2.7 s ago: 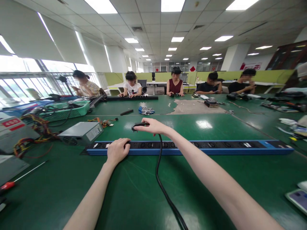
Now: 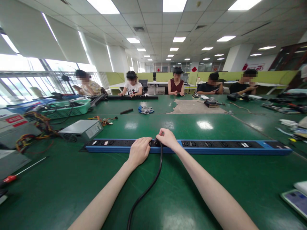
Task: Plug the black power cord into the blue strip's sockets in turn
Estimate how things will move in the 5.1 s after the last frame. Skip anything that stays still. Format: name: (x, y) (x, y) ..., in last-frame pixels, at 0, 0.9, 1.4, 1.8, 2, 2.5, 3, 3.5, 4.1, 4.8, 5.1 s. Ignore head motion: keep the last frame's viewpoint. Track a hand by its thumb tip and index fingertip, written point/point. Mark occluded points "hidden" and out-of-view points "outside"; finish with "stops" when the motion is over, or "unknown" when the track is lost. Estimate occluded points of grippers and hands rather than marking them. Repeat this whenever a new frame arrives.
black power cord: (153, 184) (152, 181) (149, 181) (150, 179) (158, 175) (177, 185) (173, 186) (172, 189) (179, 182) (198, 187) (196, 188)
left hand: (149, 144)/(153, 139) (149, 145)/(154, 140) (149, 145)/(155, 140) (149, 145)/(154, 140) (149, 145)/(154, 139) (149, 145)/(154, 139) (150, 144)/(154, 139) (155, 147)/(161, 139) (163, 154)/(173, 143) stops
right hand: (158, 136)/(160, 137) (154, 139)/(155, 138) (153, 139)/(154, 137) (153, 140)/(155, 139) (162, 129)/(164, 129) (182, 139)/(184, 139) (180, 140)/(182, 140) (179, 142)/(178, 140) (188, 133)/(189, 133) (207, 139)/(207, 140) (203, 141)/(205, 142)

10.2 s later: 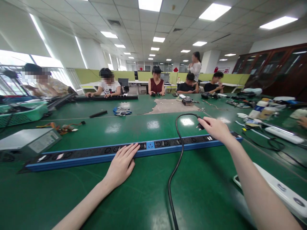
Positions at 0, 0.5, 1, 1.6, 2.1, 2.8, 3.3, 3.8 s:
black power cord: (179, 161) (181, 170) (185, 166) (187, 169) (187, 170) (188, 171) (193, 174) hidden
right hand: (199, 121)/(203, 127) (201, 132)/(202, 134) (210, 129)/(209, 129) (205, 138)/(205, 135) (202, 138)/(202, 136) (202, 139)/(203, 137) (222, 126)/(220, 127) unknown

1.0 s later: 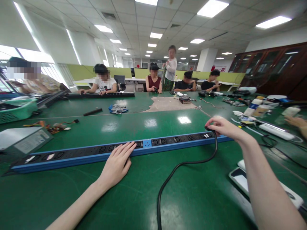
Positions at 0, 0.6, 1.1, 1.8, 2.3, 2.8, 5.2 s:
black power cord: (182, 164) (185, 167) (184, 167) (185, 168) (190, 171) hidden hidden
right hand: (207, 127)/(206, 126) (202, 136)/(202, 133) (199, 136)/(200, 134) (199, 137)/(200, 134) (220, 123)/(217, 125) unknown

